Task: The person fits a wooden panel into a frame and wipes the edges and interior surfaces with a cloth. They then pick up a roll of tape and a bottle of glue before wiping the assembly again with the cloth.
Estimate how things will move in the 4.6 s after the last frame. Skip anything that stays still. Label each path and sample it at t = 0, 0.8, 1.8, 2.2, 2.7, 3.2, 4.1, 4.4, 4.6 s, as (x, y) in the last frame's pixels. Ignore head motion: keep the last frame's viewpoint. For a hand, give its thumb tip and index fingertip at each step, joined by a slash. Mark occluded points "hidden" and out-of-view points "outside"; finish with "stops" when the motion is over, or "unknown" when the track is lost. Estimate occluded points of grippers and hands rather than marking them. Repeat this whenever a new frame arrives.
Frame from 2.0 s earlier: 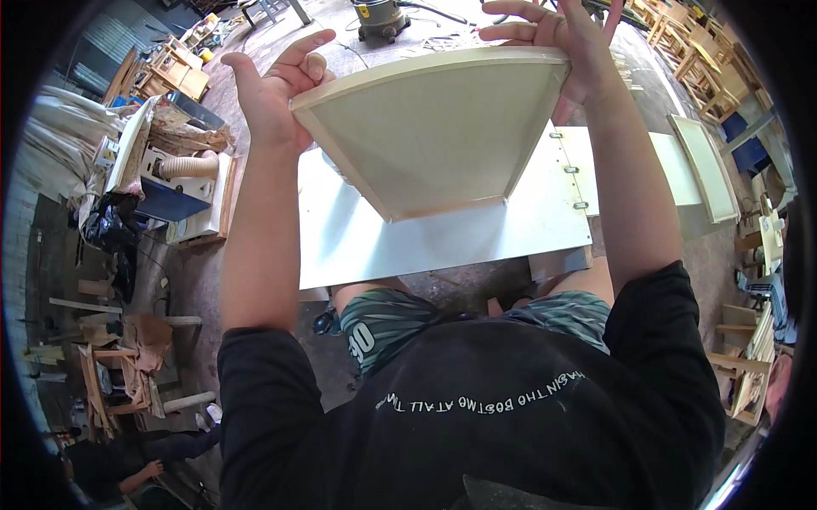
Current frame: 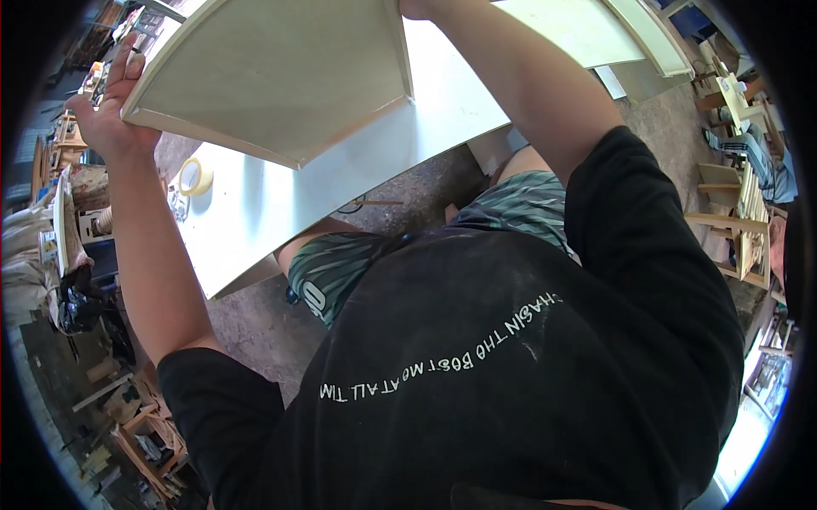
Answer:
framed wooden panel: hidden (283, 78) (244, 96) (137, 198) (143, 350) (160, 350) (144, 307) (138, 292) (136, 282)
white wiping cloth: (179, 204) hidden hidden hidden (171, 212) (187, 246) (394, 90) (365, 129) (322, 148)

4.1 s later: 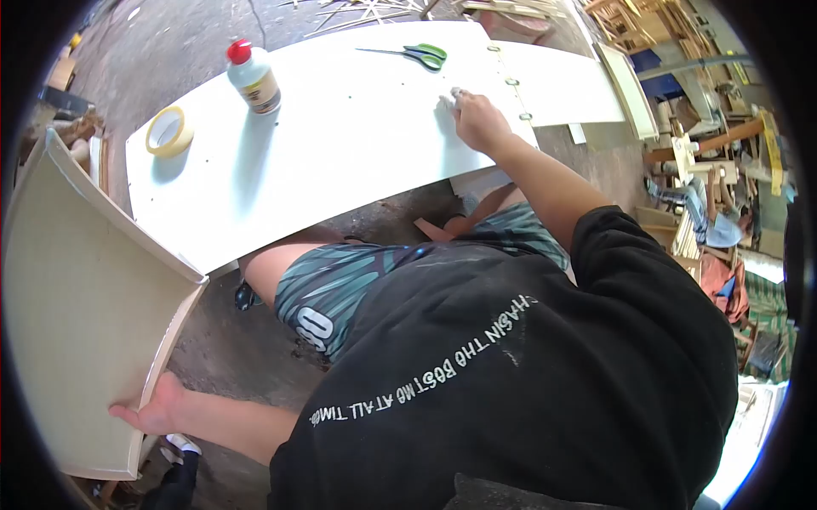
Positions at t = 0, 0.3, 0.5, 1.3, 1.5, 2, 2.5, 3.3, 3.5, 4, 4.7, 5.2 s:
framed wooden panel: (87, 306) (86, 283) (87, 266) (85, 274) (94, 278) (99, 193) (168, 116) (105, 125) (156, 79) (203, 35) outside outside
white wiping cloth: (456, 99) (415, 128) (371, 134) (300, 117) (431, 106) (397, 144) (432, 27) outside outside (519, 31) outside (520, 14)
left hand: (108, 402)/(106, 388) (112, 407)/(106, 390) (110, 404)/(102, 381) (106, 394)/(106, 372) (118, 397)/(115, 375) (108, 329)/(111, 288) (140, 278)/(153, 185) (132, 272)/(130, 229) (132, 265)/(131, 205) (138, 247)/(146, 183) (112, 310)/(105, 186) (134, 343)/(102, 223)
right hand: (457, 112)/(460, 110) (423, 135)/(418, 126) (396, 144)/(382, 132) (309, 125)/(297, 122) (441, 111)/(431, 103) (407, 157)/(396, 140) (454, 42)/(433, 30) outside (485, 2)/outside (541, 13)/outside outside (533, 10)/outside

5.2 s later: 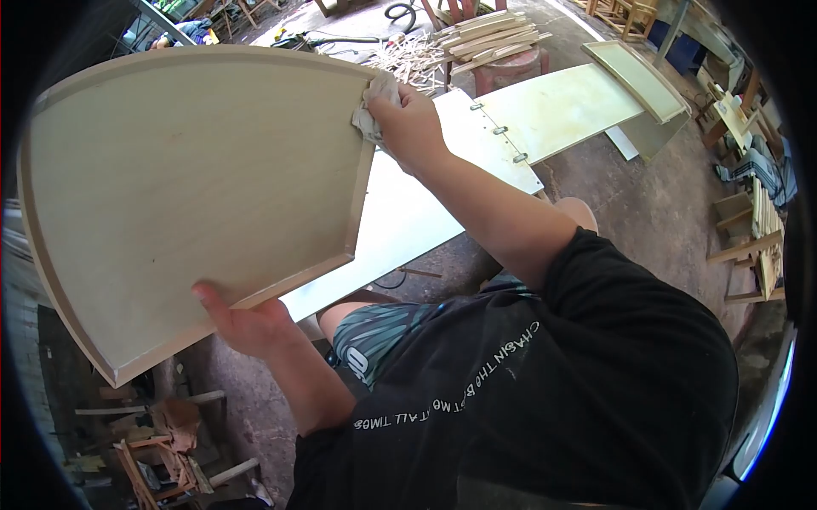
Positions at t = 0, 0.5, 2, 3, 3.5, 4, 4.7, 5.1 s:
framed wooden panel: (198, 191) (192, 183) (182, 212) (209, 220) (222, 217) (229, 218) (218, 211) (183, 230)
white wiping cloth: (373, 107) (379, 70) (328, 111) (353, 101) (354, 139) (352, 243) (359, 243) (391, 223)
left hand: (195, 289)/(197, 270) (188, 296)/(191, 265) (172, 314)/(175, 284) (203, 305)/(204, 281) (211, 290)/(217, 273) (208, 275)/(217, 259) (196, 287)/(210, 275) (187, 303)/(195, 290)
right hand: (373, 100)/(367, 93) (393, 48)/(391, 55) (317, 119)/(356, 76) (354, 105)/(351, 91) (356, 148)/(350, 136) (364, 248)/(355, 240) (355, 238)/(349, 225) (391, 228)/(384, 218)

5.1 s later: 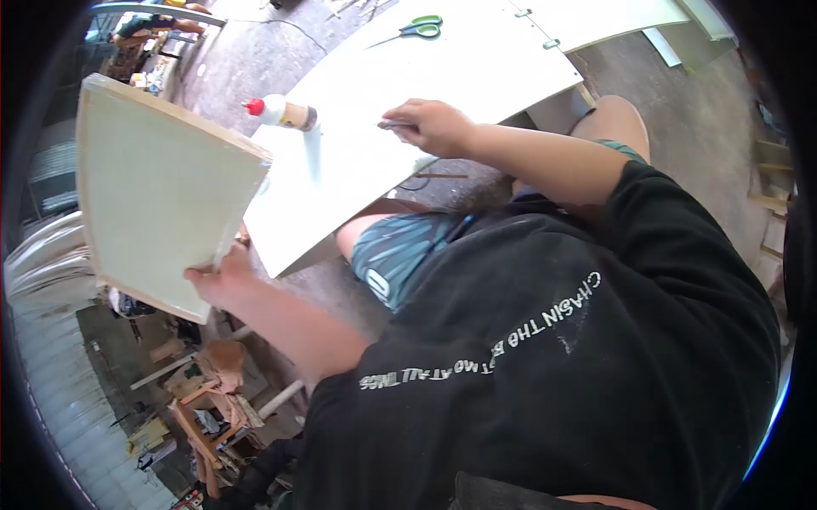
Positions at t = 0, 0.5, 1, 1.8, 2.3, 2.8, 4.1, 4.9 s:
framed wooden panel: (163, 194) (159, 213) (183, 241) (189, 207) (282, 56) (299, 28) (266, 29) (237, 52)
white wiping cloth: (396, 126) (410, 164) (383, 180) (382, 46) (226, 75) (209, 141) (233, 117) (228, 123)
left hand: (184, 267)/(192, 249) (178, 290)/(183, 269) (196, 310)/(201, 289) (203, 271)/(209, 253) (291, 119)/(287, 119) (296, 114)/(293, 106) (145, 141)/(194, 99) (148, 134)/(198, 97)
right hand: (396, 132)/(385, 121) (429, 166)/(415, 164) (387, 188)/(379, 183) (380, 30)/(380, 38) (226, 66)/(217, 48) (213, 149)/(200, 127) (226, 117)/(220, 96) (223, 119)/(213, 105)

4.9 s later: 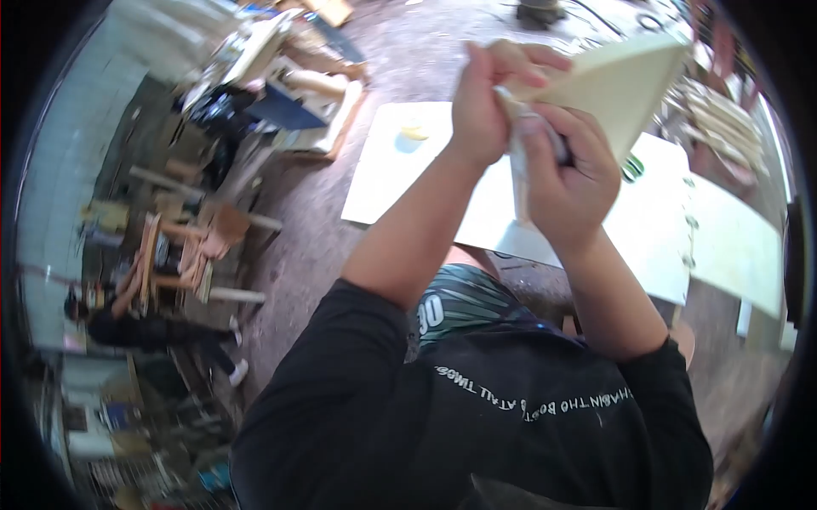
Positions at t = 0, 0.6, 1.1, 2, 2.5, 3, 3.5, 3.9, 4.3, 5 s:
framed wooden panel: (600, 108) (598, 118) (595, 106) (576, 100) (581, 101) (577, 109) (581, 106) (574, 111) (578, 106) (568, 108)
white wiping cloth: (530, 134) (532, 165) (552, 123) (573, 59) (519, 101) (519, 75) (529, 89) (533, 187) (567, 118) (584, 112)
left hand: (451, 42)/(532, 84) (422, 40)/(501, 59) (420, 35)/(491, 52) (409, 35)/(484, 51) (393, 37)/(482, 44) (387, 38)/(475, 38) (389, 44)/(485, 49) (390, 36)/(477, 40) (391, 35)/(470, 39) (397, 32)/(470, 42)
right hand: (529, 126)/(535, 107) (519, 175)/(538, 151) (551, 127)/(564, 103) (562, 68)/(566, 50) (511, 126)/(511, 108) (501, 99)/(505, 78) (513, 118)/(516, 104) (529, 196)/(531, 181) (550, 133)/(558, 113) (596, 112)/(605, 107)

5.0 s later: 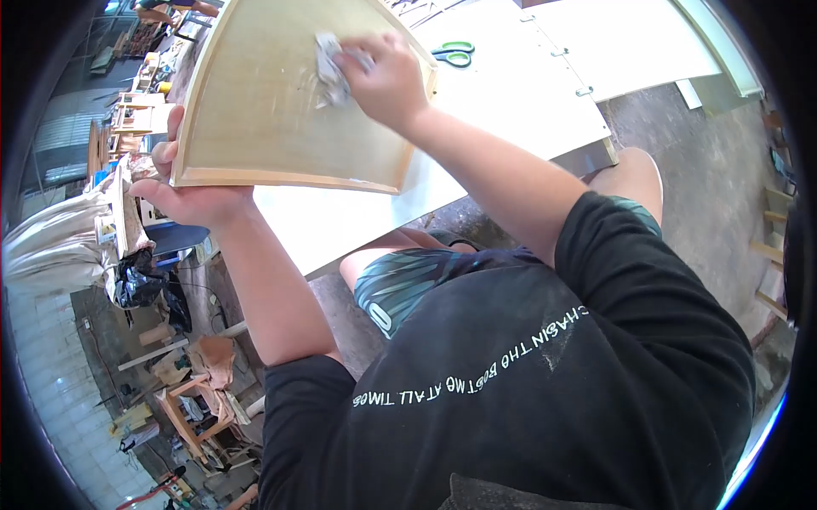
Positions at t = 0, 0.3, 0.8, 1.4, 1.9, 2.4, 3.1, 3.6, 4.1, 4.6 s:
framed wooden panel: (300, 92) (295, 101) (229, 145) (279, 53) (303, 115) (305, 124) (309, 122) (317, 116) (310, 129) (309, 126)
white wiping cloth: (333, 70) (302, 89) (326, 103) (270, 100) (350, 173) (357, 178) (423, 108) (412, 143) (407, 183) (399, 187)
left hand: (132, 200)/(170, 154) (138, 192)/(171, 141) (140, 181)/(184, 141) (140, 192)/(182, 155) (128, 216)/(172, 152) (127, 219)/(164, 151) (127, 218)/(173, 144) (136, 212)/(185, 137) (139, 209)/(181, 129) (131, 221)/(179, 140)
right hand: (343, 58)/(349, 44) (321, 74)/(320, 59) (314, 79)/(324, 66) (259, 85)/(267, 69) (364, 185)/(350, 172) (376, 195)/(358, 179) (430, 105)/(419, 98) (415, 153)/(417, 142) (417, 194)/(412, 192) (411, 207)/(404, 192)

